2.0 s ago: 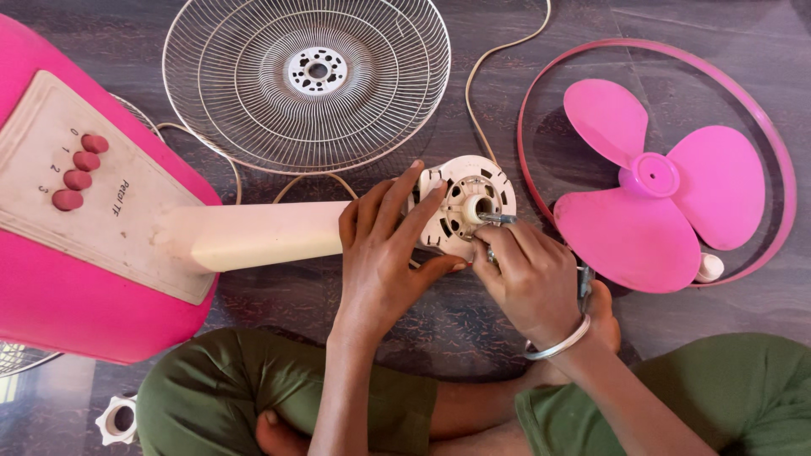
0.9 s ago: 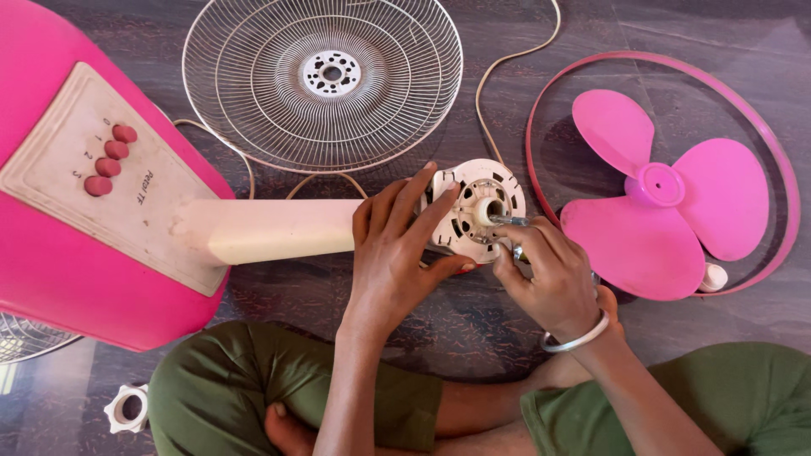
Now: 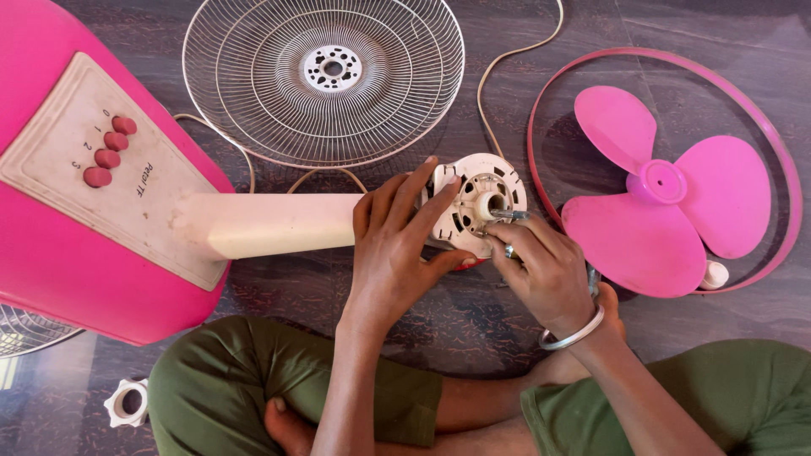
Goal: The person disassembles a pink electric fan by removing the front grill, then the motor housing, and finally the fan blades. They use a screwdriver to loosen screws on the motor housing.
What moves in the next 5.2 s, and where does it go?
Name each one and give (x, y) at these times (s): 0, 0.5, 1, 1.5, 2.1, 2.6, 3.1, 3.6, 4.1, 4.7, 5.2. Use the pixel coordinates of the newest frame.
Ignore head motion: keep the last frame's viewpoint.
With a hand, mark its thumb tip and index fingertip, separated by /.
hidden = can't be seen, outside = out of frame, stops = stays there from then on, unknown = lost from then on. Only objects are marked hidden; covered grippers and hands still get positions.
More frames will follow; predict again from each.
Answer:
yellow tester screwdriver: (511, 251) (520, 251) (546, 270) hidden hidden (572, 233) (600, 204) (604, 186) (589, 193) (586, 174) (579, 180)
small dark screw: hidden (489, 233) (510, 260) (506, 276) (509, 279) (514, 277) (514, 277) hidden hidden hidden hidden
left hand: (470, 264)/(454, 185) (472, 264)/(453, 182) (470, 265)/(454, 182) (466, 259)/(453, 183) (469, 265)/(452, 184) (472, 266)/(420, 156) (469, 274)/(431, 164) (465, 274)/(437, 171) (468, 272)/(439, 168) stops
right hand: (491, 243)/(494, 231) (497, 245)/(497, 230) (518, 274)/(519, 262) (523, 277)/(515, 269) (526, 274)/(516, 265) (555, 223)/(561, 181) (620, 179)/(642, 140) (639, 168)/(654, 154) (639, 173)/(633, 160) (591, 179)/(636, 140) (582, 186)/(632, 159)

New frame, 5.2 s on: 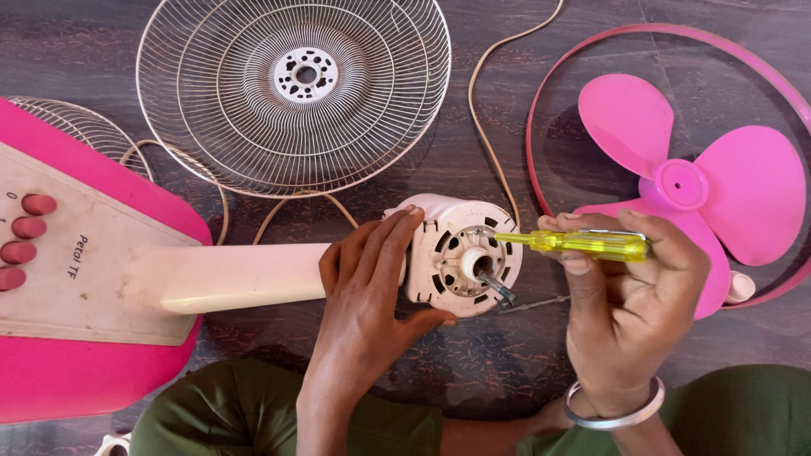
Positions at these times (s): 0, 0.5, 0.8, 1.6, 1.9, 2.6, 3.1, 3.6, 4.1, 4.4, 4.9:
yellow tester screwdriver: (570, 242) (566, 246) (559, 251) (555, 246) (563, 238) (559, 230) (563, 238) (552, 238) (544, 238) (543, 242) (545, 235)
right hand: (574, 249)/(632, 221) (573, 252)/(624, 227) (562, 259)/(612, 234) (561, 258)/(605, 230) (594, 248)/(625, 219) (595, 246)/(641, 239) (592, 248)/(642, 242) (582, 257)/(607, 237) (571, 261)/(616, 234) (558, 256)/(608, 241) (562, 254)/(609, 239)

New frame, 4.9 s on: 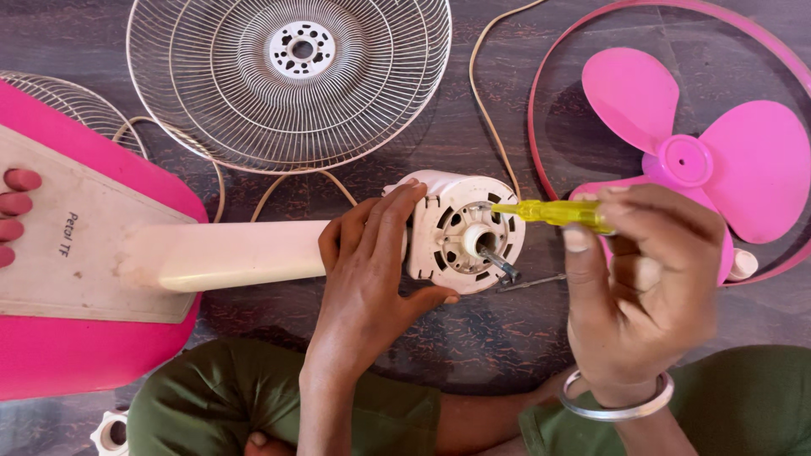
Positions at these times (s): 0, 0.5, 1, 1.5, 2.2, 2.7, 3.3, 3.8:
yellow tester screwdriver: (554, 212) (556, 206) (552, 210) (548, 179) (558, 182) (558, 186) (550, 186) (549, 190)
left hand: (457, 307)/(417, 189) (432, 296)/(420, 190) (431, 296)/(417, 197) (433, 289)/(367, 174) stops
right hand: (571, 231)/(621, 214) (576, 216)/(622, 200) (575, 222)/(624, 212) (554, 181)/(608, 152) (569, 193)/(625, 171) (574, 187)/(619, 153) (577, 191)/(613, 150) (565, 193)/(599, 166)

